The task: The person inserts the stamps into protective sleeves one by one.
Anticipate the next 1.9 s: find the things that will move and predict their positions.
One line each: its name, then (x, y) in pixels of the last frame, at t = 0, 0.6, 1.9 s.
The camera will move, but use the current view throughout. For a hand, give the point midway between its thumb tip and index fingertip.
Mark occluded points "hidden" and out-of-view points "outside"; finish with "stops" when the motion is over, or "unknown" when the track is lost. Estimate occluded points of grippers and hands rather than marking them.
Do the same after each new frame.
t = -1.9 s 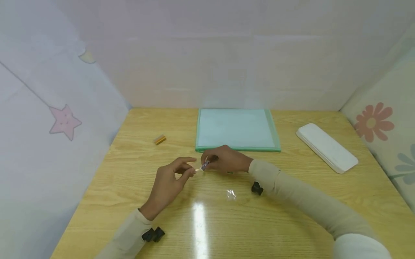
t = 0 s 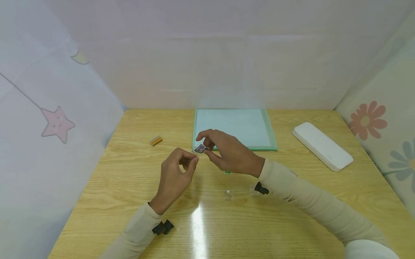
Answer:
purple stamp: (200, 149) (200, 151) (199, 169)
clear plastic sleeve: (196, 153) (198, 153) (199, 169)
left hand: (191, 160) (191, 161) (193, 171)
right hand: (196, 146) (195, 149) (215, 159)

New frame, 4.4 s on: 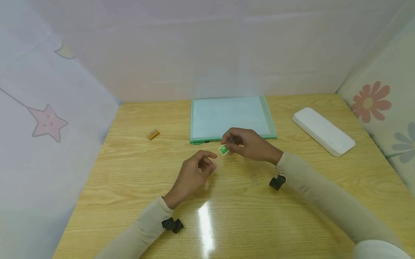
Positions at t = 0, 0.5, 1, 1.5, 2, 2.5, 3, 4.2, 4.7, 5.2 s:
green stamp: (224, 150) (219, 151) (216, 155) (215, 155) (215, 157) (222, 164) stops
clear plastic sleeve: (216, 162) (215, 158) (214, 159) (213, 157) (215, 158) (222, 164) stops
clear plastic sleeve: (255, 178) (255, 178) (255, 178) (255, 178) (255, 178) hidden hidden (248, 178) (250, 179) (246, 167)
left hand: (210, 162) (207, 157) (206, 156) (206, 155) (207, 156) (208, 170) (221, 178) (245, 182) (244, 182) (242, 169)
right hand: (220, 146) (217, 150) (213, 154) (212, 155) (212, 156) (217, 159) (226, 151) (240, 150) stops

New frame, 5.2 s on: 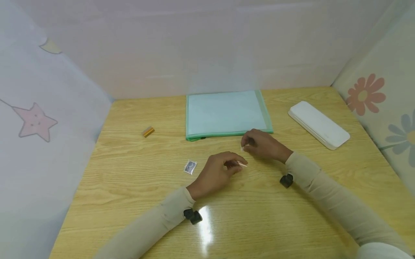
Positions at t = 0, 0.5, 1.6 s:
tan stamp: (243, 147) (241, 148) (227, 139)
clear plastic sleeve: (243, 164) (233, 155) (224, 145)
left hand: (239, 166) (227, 155) (217, 147)
right hand: (238, 147) (237, 145) (226, 140)

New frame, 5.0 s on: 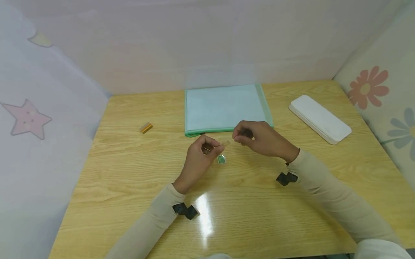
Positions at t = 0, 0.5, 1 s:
right hand: (228, 138) (224, 139) (221, 143)

